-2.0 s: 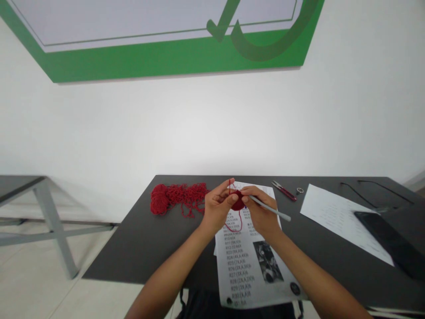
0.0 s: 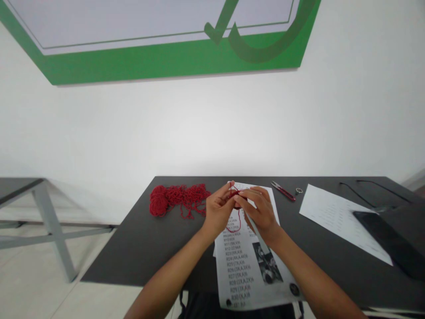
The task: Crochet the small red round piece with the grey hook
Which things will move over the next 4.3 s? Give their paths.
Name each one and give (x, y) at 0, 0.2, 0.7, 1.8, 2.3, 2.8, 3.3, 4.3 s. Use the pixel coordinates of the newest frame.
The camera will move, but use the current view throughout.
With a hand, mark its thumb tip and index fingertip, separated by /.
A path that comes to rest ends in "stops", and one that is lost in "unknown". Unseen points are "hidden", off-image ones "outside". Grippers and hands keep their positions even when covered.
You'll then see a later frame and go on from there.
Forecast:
small red round crochet piece: (236, 198) (237, 200) (227, 192) (236, 199) (231, 201) (228, 203) (224, 202) (232, 199)
grey crochet hook: (253, 226) (261, 222) (258, 212) (265, 198) (263, 209) (263, 210) (264, 211) (261, 199)
left hand: (239, 196)/(236, 183) (236, 194)/(237, 185) (226, 187)/(225, 178) (236, 195)/(234, 184) (232, 191)/(232, 184) (229, 196)/(228, 182) (221, 192)/(227, 184) (235, 196)/(232, 185)
right hand: (241, 205)/(233, 198) (242, 202)/(235, 198) (237, 199)/(234, 196) (247, 194)/(241, 195) (240, 201)/(236, 200) (242, 202)/(238, 203) (243, 204)/(240, 204) (249, 191)/(244, 197)

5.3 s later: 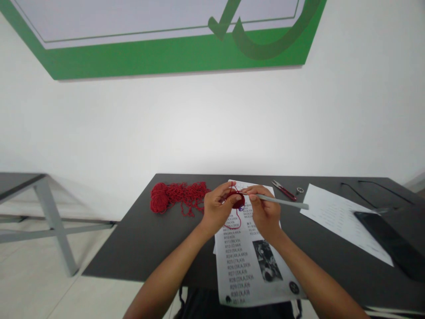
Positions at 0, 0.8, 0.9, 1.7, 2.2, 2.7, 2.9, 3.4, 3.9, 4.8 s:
small red round crochet piece: (238, 200) (234, 196) (235, 195) (227, 192) (233, 195) (239, 198) (237, 201) (231, 202) stops
grey crochet hook: (276, 200) (261, 220) (257, 219) (259, 212) (263, 193) (250, 224) (267, 209) (268, 205) (266, 205) (259, 198)
left hand: (240, 195)/(236, 184) (236, 194)/(237, 184) (237, 194)/(237, 183) (228, 186)/(226, 174) (234, 190)/(229, 177) (239, 194)/(237, 183) (237, 193)/(237, 180) (232, 199)/(232, 176) (224, 196)/(230, 179) (228, 197)/(233, 182)
right hand: (250, 193)/(247, 195) (241, 200)/(235, 196) (241, 200)/(235, 195) (237, 197)/(234, 195) (251, 188)/(246, 190) (237, 201)/(236, 193) (242, 197)/(237, 194) (246, 201)/(243, 203) (248, 202)/(244, 203) (252, 192)/(249, 196)

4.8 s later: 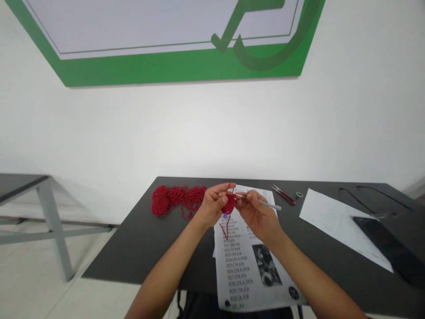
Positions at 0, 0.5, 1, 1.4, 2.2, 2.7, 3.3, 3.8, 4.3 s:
small red round crochet piece: (228, 204) (240, 203) (239, 204) (239, 203) (238, 204) (238, 204) (238, 199) (231, 197) (229, 195)
grey crochet hook: (259, 201) (268, 193) (274, 197) (273, 201) (278, 205) (276, 213) (250, 223) (258, 217) (250, 222)
left hand: (228, 199)/(233, 186) (242, 201)/(238, 184) (240, 200)/(236, 183) (241, 201)/(236, 183) (239, 199)/(235, 183) (238, 199)/(236, 183) (240, 196)/(238, 185) (232, 192)/(229, 180) (228, 189)/(229, 181)
right hand: (252, 195)/(249, 199) (250, 191)/(247, 191) (253, 193)/(248, 195) (250, 195)/(248, 194) (251, 198)/(248, 198) (247, 203)/(244, 201) (241, 206)/(234, 200) (238, 201)/(237, 202) (235, 203)/(233, 204)

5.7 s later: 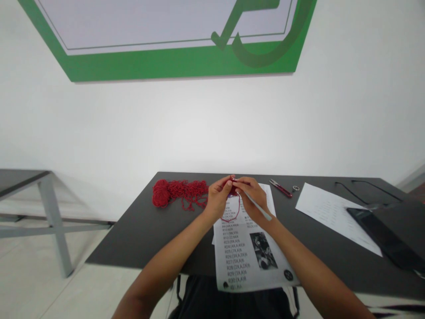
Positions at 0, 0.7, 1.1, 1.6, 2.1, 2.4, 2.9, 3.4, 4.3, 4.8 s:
small red round crochet piece: (234, 188) (229, 187) (224, 187) (232, 188) (233, 189) (233, 189) (232, 189) (235, 191) (228, 185) (232, 188)
grey crochet hook: (254, 202) (259, 197) (260, 195) (261, 188) (268, 185) (268, 189) (252, 209) (257, 211) (259, 197) (256, 191)
left hand: (234, 182)/(235, 177) (229, 182)/(229, 176) (225, 181)/(228, 179) (238, 186)/(234, 177) (239, 187)/(235, 178) (238, 187)/(236, 179) (237, 190)/(238, 180) (238, 187)/(236, 177) (230, 181)/(232, 178) (237, 188)/(237, 181)
right hand: (238, 188)/(233, 186) (240, 189)/(237, 190) (245, 188)/(241, 191) (246, 182)/(242, 182) (248, 180)/(244, 184) (245, 184)/(241, 187) (239, 193)/(233, 188) (240, 193)/(234, 188) (240, 187)/(235, 186) (238, 186)/(234, 187)

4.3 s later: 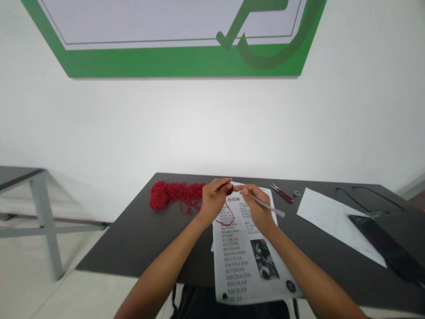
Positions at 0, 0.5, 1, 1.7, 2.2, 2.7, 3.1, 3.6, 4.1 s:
grey crochet hook: (262, 203) (258, 197) (261, 204) (258, 206) (258, 206) (255, 207) (256, 200) (254, 207) (254, 195)
left hand: (231, 185)/(233, 181) (238, 192)/(238, 185) (238, 192)/(234, 179) (232, 187)/(232, 180) (226, 184)/(229, 177) (223, 181)/(228, 180) (224, 182)/(228, 180) (222, 182)/(228, 182) (230, 186)/(232, 182)
right hand: (242, 191)/(236, 190) (239, 191)/(235, 191) (241, 191)/(236, 191) (238, 196)/(236, 197) (238, 198)/(236, 199) (236, 199)/(233, 200) (241, 193)/(236, 195) (235, 199)/(233, 201) (246, 187)/(241, 194)

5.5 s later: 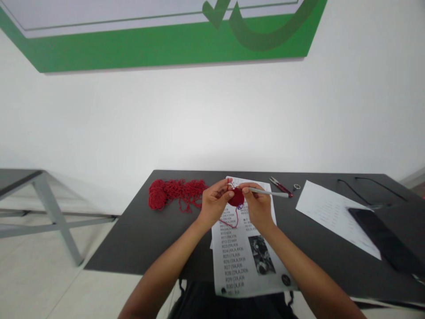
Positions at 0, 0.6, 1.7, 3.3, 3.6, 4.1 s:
small red round crochet piece: (236, 197) (236, 199) (237, 200) (236, 196) (229, 192) (224, 188)
grey crochet hook: (264, 191) (271, 189) (272, 188) hidden (257, 205) (256, 205)
left hand: (236, 193)/(232, 181) (236, 193)/(233, 182) (237, 194)/(235, 183) (234, 191)/(235, 182) (230, 188)/(228, 175) (223, 184)/(225, 175)

